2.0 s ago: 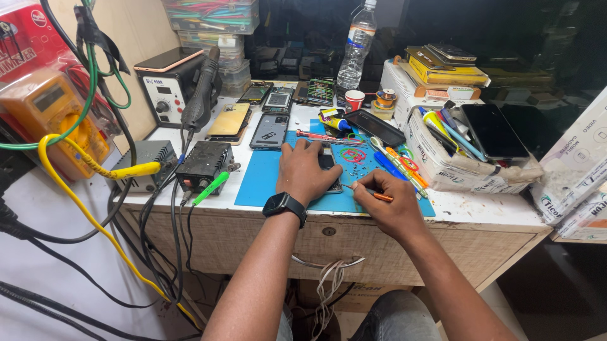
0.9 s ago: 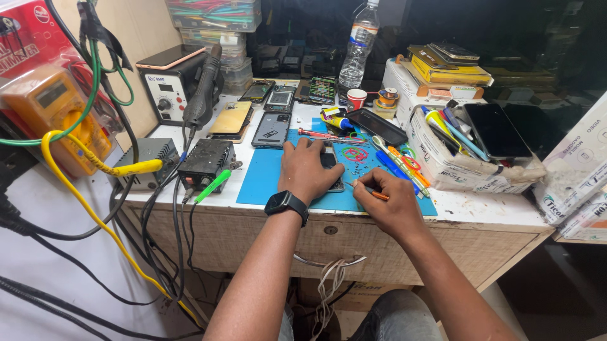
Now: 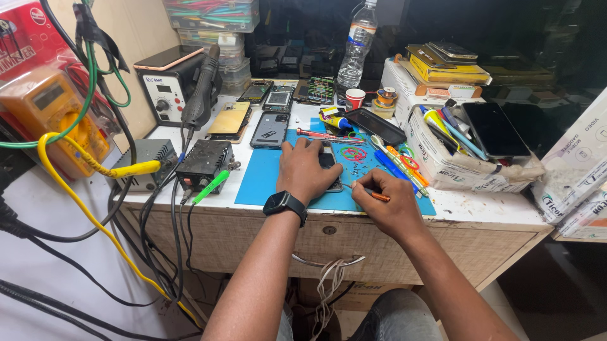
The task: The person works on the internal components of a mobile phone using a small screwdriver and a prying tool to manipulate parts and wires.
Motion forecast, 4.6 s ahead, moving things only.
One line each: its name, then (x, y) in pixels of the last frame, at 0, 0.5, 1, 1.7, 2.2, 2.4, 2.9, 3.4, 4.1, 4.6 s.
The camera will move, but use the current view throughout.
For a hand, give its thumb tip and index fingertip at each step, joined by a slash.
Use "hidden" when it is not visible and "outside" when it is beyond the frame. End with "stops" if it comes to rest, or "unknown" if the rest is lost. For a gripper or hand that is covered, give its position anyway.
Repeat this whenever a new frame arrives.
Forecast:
left hand: (339, 169)/(319, 148) (339, 168)/(320, 146) (339, 170)/(319, 148) (340, 170)/(320, 148) (340, 169)/(319, 146) (340, 169)/(320, 147) (340, 169)/(319, 146) (339, 170)/(319, 147) (340, 166)/(320, 146) (333, 157)/(321, 152)
right hand: (354, 187)/(360, 190) (355, 187)/(360, 188) (353, 188)/(359, 190) (353, 188)/(359, 190) (353, 187)/(359, 190) (353, 187)/(359, 190) (353, 188)/(359, 191) (354, 188)/(360, 190) (359, 180)/(362, 177) (362, 189)/(343, 177)

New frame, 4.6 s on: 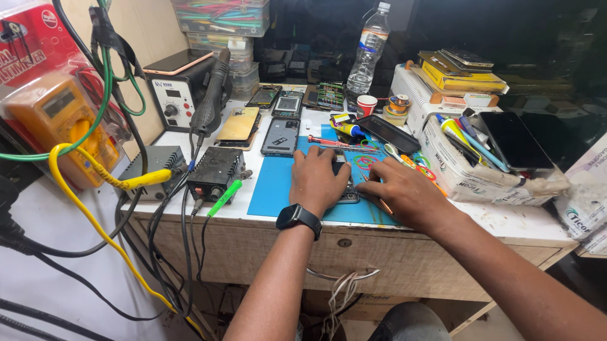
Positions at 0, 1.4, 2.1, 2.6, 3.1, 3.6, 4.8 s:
orange-handled precision tool: (381, 202) (413, 182) (393, 200) (387, 199) stops
right hand: (378, 199)/(358, 187) (391, 184)/(392, 173) (375, 194)/(377, 197) stops

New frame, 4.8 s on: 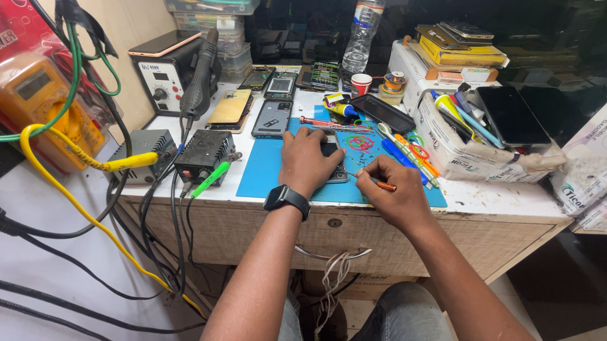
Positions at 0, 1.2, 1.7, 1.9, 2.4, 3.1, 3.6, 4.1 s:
right hand: (360, 175)/(367, 179) (360, 175)/(365, 180) (359, 175)/(364, 180) (359, 175)/(364, 181) (359, 172)/(363, 179) (361, 174)/(365, 180) (362, 170)/(364, 177) (355, 180)/(350, 169)

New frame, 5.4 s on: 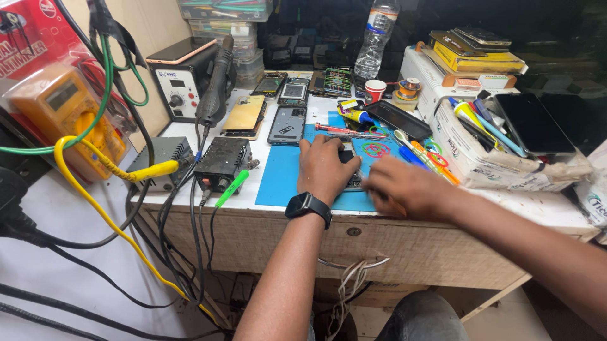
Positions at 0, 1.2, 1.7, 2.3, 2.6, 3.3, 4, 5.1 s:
orange-handled precision tool: (378, 194) (369, 185) (385, 189) (420, 163) (410, 152) (390, 194) (386, 195) (382, 195)
right hand: (372, 197)/(366, 186) (364, 184)/(367, 176) (369, 193)/(371, 185) (407, 163)/(409, 146) (394, 165)/(399, 148) (374, 189)/(378, 186) (373, 189)/(380, 186) (369, 191)/(377, 187)

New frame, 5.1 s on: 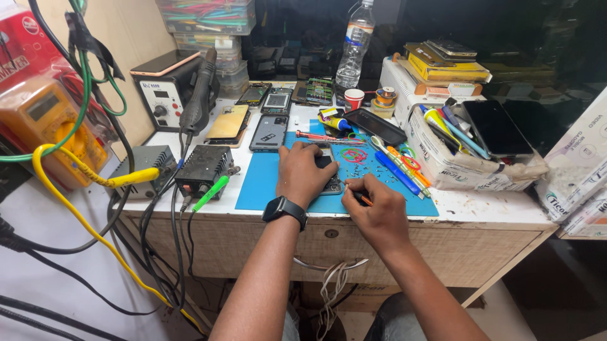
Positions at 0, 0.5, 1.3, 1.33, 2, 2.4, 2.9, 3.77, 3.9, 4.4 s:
orange-handled precision tool: (358, 195) (359, 196) (376, 185) (376, 184) (393, 183) (396, 183) (392, 182) (370, 177) (369, 177) (370, 185)
left hand: (336, 166)/(319, 156) (336, 167)/(320, 156) (341, 179)/(351, 165) (342, 178)/(350, 167) (338, 173)/(348, 171) (351, 177)/(346, 172) (342, 159)/(343, 156) (335, 153)/(322, 150) (336, 160)/(327, 146) (338, 169)/(325, 153)
right hand: (346, 191)/(354, 187) (346, 192)/(354, 189) (360, 176)/(364, 176) (360, 177)/(364, 176) (379, 169)/(383, 175) (382, 168)/(385, 174) (379, 170)/(383, 173) (356, 174)/(356, 165) (355, 175)/(356, 165) (352, 176)/(359, 174)

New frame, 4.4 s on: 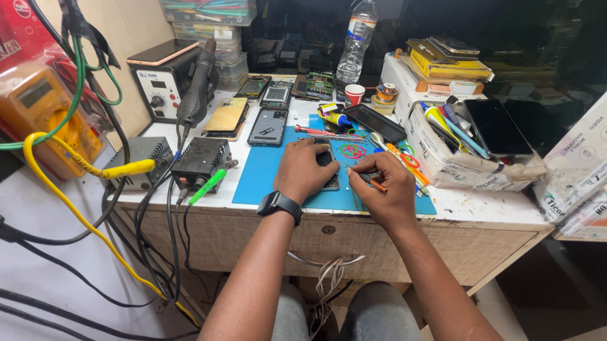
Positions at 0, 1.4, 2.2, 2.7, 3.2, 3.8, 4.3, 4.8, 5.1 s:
orange-handled precision tool: (370, 181) (355, 193) (356, 191) (355, 195) (357, 191) (357, 195) (355, 191) stops
right hand: (352, 172)/(358, 170) (341, 190)/(349, 187) (345, 185)/(353, 184) (340, 192)/(348, 190) (345, 184)/(353, 183) (341, 190)/(350, 188) (342, 186)/(351, 184) stops

